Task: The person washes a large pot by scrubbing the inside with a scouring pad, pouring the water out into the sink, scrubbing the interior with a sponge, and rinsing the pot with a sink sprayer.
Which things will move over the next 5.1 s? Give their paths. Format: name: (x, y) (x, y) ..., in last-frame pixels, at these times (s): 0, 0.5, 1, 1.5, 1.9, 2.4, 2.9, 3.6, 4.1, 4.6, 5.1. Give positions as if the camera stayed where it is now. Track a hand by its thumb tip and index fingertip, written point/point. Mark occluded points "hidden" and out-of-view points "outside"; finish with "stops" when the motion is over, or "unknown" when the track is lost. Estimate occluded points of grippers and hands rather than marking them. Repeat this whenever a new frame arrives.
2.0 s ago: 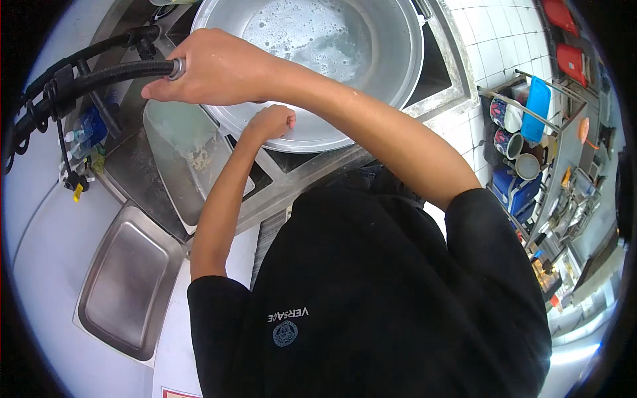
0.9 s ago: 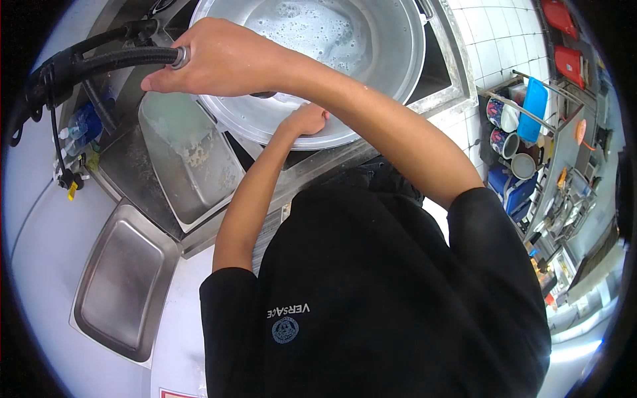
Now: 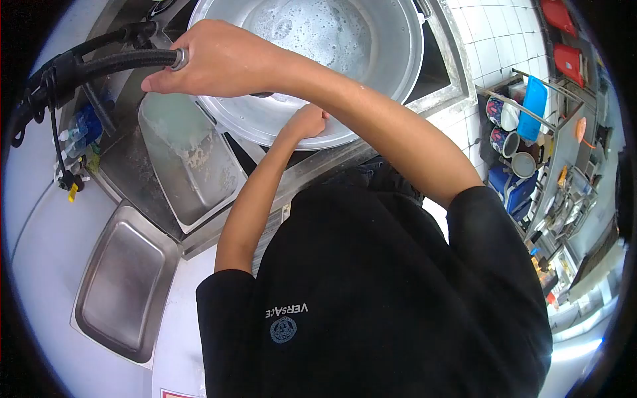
black sink sprayer with hose: (182, 60) (192, 50) (188, 62) (175, 72) stops
left hand: (335, 119)/(334, 100) (326, 124)/(326, 123) (288, 108)/(288, 94) (286, 116)/(284, 101) (292, 117)/(289, 106) (288, 113)/(288, 101) (287, 114)/(287, 103) (298, 114)/(298, 102) (303, 114)/(301, 100) (296, 119)/(298, 104) (289, 118)/(292, 105)
right hand: (149, 93)/(192, 79) (154, 87)/(214, 75) (151, 94)/(201, 86) (137, 104)/(181, 96) (138, 104)/(185, 94) (140, 103)/(194, 90) (142, 99)/(189, 90) (143, 101)/(188, 93) (144, 101)/(189, 92) (139, 103)/(196, 92) (138, 103)/(195, 91)

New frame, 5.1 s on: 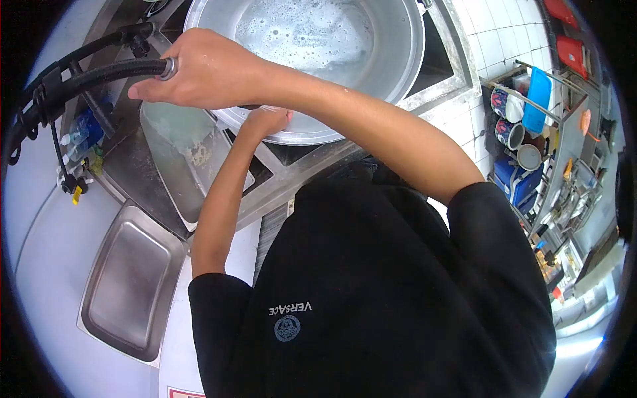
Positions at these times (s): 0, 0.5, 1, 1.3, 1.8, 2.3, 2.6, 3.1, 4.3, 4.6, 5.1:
left hand: (291, 112)/(294, 99) (277, 115)/(279, 106) (289, 110)/(288, 98) (287, 110)/(289, 99) (288, 126)/(283, 118) (329, 144)/(301, 123) (317, 135)/(294, 123) (306, 133)/(286, 125) (312, 136)/(290, 116) (307, 135)/(294, 113) (290, 134)/(283, 119)
right hand: (133, 105)/(190, 89) (132, 103)/(188, 95) (136, 103)/(194, 93) (135, 103)/(181, 94) (132, 104)/(176, 97) (134, 105)/(180, 96) (134, 106)/(174, 95) (135, 105)/(179, 95) (136, 105)/(178, 96) (135, 108)/(176, 96) (133, 106)/(177, 101)

